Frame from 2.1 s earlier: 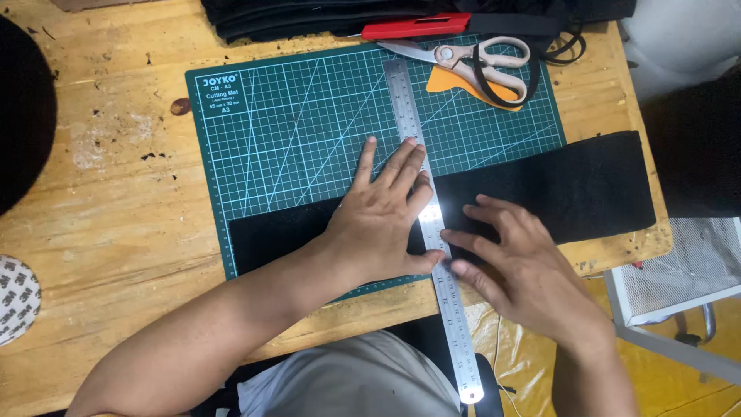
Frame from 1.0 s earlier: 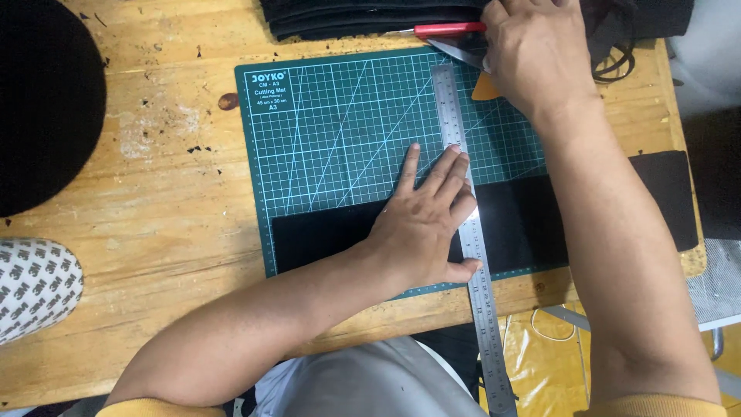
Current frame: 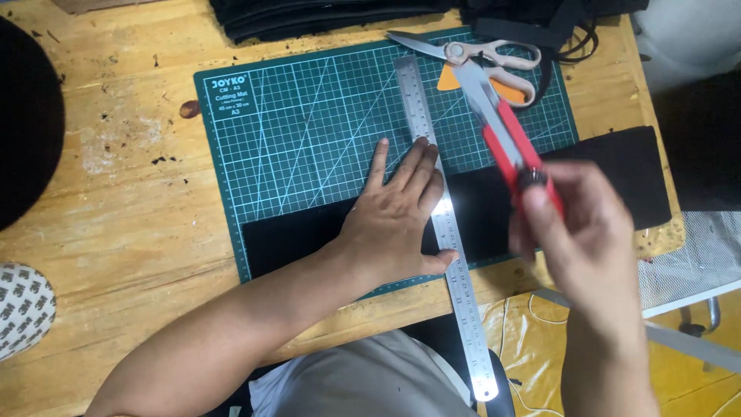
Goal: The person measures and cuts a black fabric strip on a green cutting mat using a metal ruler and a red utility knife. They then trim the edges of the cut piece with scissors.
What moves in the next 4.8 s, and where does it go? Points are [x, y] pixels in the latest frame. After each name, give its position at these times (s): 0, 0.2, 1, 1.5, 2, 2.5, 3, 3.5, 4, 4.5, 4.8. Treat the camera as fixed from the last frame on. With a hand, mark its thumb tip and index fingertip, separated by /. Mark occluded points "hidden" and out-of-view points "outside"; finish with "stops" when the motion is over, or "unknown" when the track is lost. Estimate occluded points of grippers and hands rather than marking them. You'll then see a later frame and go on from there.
red utility knife: [512, 151] [519, 218] [470, 225] [465, 222] [463, 219] [462, 220] [462, 220] [463, 223] [465, 230] [468, 243] [470, 251]
right hand: [531, 196]/[532, 185] [524, 262]/[539, 240] [472, 274]/[487, 229] [465, 270]/[480, 223] [459, 269]/[473, 224] [457, 270]/[470, 224] [456, 271]/[469, 227] [457, 278]/[469, 232] [461, 287]/[472, 241] [464, 302]/[475, 255] [466, 312]/[478, 264]

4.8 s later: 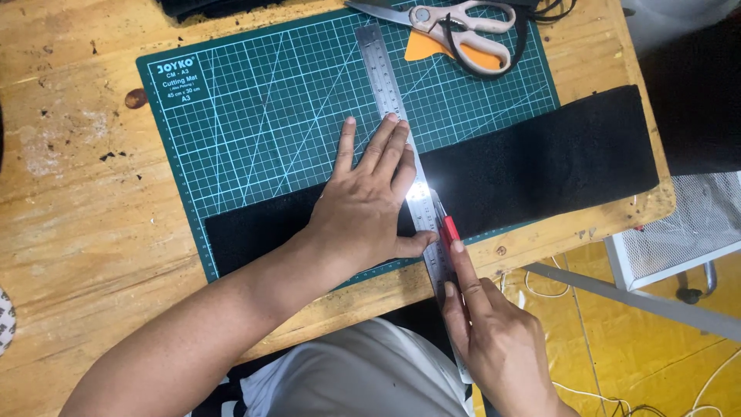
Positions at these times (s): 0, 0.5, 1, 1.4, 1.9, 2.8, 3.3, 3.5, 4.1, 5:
red utility knife: [449, 232] [452, 250] [458, 265] [462, 278] [467, 290] [453, 216] [444, 198] [443, 196] [443, 203] [459, 265]
right hand: [449, 295]/[458, 245] [453, 312]/[461, 266] [458, 327]/[467, 283] [462, 340]/[471, 295] [465, 353]/[475, 307] [453, 272]/[464, 223] [442, 253]/[452, 203] [443, 253]/[451, 202] [438, 263]/[447, 212] [461, 327]/[469, 281]

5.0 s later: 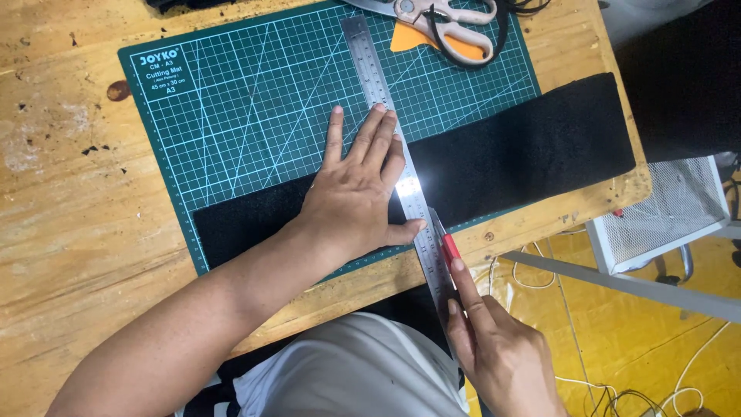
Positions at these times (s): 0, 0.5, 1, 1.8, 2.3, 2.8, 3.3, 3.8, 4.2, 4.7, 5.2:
red utility knife: [449, 250] [456, 268] [461, 278] [433, 184] [430, 185] [434, 189] [445, 218] [433, 185] [428, 184] [432, 183] [437, 207]
right hand: [453, 310]/[459, 265] [456, 329]/[464, 283] [466, 335]/[475, 288] [436, 236]/[444, 188] [434, 240]/[439, 191] [439, 250]/[441, 194] [452, 277]/[455, 224] [439, 238]/[443, 189] [435, 238]/[441, 189] [438, 242]/[441, 188] [443, 273]/[448, 220]

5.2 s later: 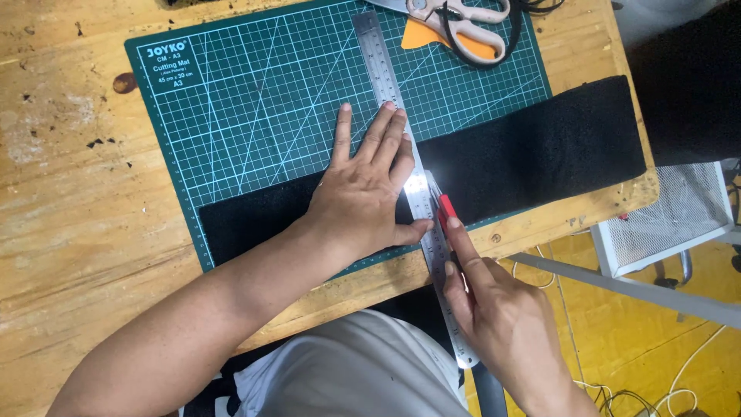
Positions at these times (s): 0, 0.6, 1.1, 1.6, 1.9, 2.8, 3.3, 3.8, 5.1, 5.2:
red utility knife: [446, 210] [462, 266] [504, 214] [452, 133] [455, 149] stops
metal ruler: [416, 190] [417, 193] [419, 196] [423, 203] [420, 209] [427, 159] stops
black fabric rectangle: hidden [269, 218] [269, 218] [269, 218] [269, 218] [287, 211] [293, 185] [230, 156] [209, 153] [212, 138]
left hand: [433, 228]/[407, 138] [431, 228]/[408, 135] [432, 228]/[410, 133] [438, 228]/[407, 142] [429, 233]/[405, 135] [252, 257]/[295, 231] [184, 173]/[188, 138] [119, 97]/[135, 90] [74, 96]/[65, 58] [77, 102]/[72, 64]
right hand: [449, 274]/[454, 222] [464, 327]/[472, 280] [494, 256]/[521, 211] [451, 172]/[473, 124] [415, 198]/[407, 158] [388, 207]/[366, 168] [267, 115]/[284, 47] [222, 46]/[225, 20] [228, 68]/[221, 62] [232, 59]/[226, 54]

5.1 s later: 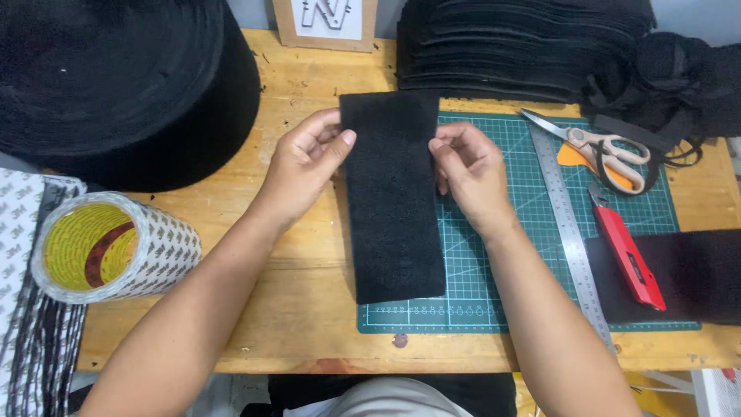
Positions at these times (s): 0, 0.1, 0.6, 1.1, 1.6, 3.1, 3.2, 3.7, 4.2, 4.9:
black fabric rectangle: [394, 197] [399, 187] [406, 186] [402, 185] [392, 184] [398, 182] [399, 182] [400, 182] [398, 201] [400, 222]
left hand: [353, 136]/[359, 113] [346, 139]/[352, 117] [357, 150]/[359, 121] [352, 142]/[355, 118] [349, 135]/[353, 115] [347, 136]/[355, 118] [345, 135]/[357, 118] [351, 136]/[357, 120] [351, 134]/[350, 109] [368, 151]/[365, 142]
right hand: [438, 144]/[434, 139] [443, 139]/[440, 135] [446, 136]/[443, 131] [443, 145]/[442, 133] [440, 153]/[438, 135] [441, 146]/[439, 129] [440, 146]/[439, 131] [440, 147]/[438, 131] [436, 156]/[433, 141] [418, 169]/[410, 153]

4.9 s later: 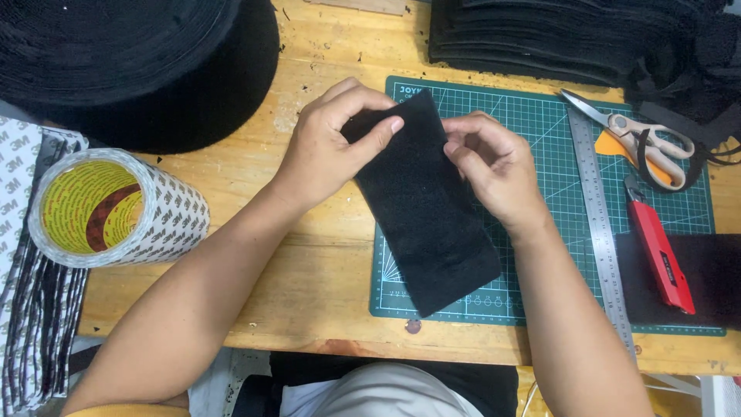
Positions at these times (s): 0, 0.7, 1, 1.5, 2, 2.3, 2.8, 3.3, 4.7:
black fabric rectangle: [421, 203] [406, 120] [447, 168] [438, 195] [427, 198] stops
left hand: [396, 121]/[393, 111] [338, 96]/[318, 107] [396, 227]/[369, 213] [394, 160]/[417, 133] [402, 173]/[405, 145] [401, 172]/[406, 145] [402, 174]/[408, 136] [394, 150]/[408, 138] [376, 141]/[403, 139]
right hand: [446, 146]/[439, 127] [471, 117]/[485, 102] [425, 166]/[445, 125] [410, 214]/[414, 154] [402, 241]/[396, 197] [412, 282]/[385, 254] [411, 319]/[385, 286] [406, 328]/[384, 294] [410, 331]/[382, 300]

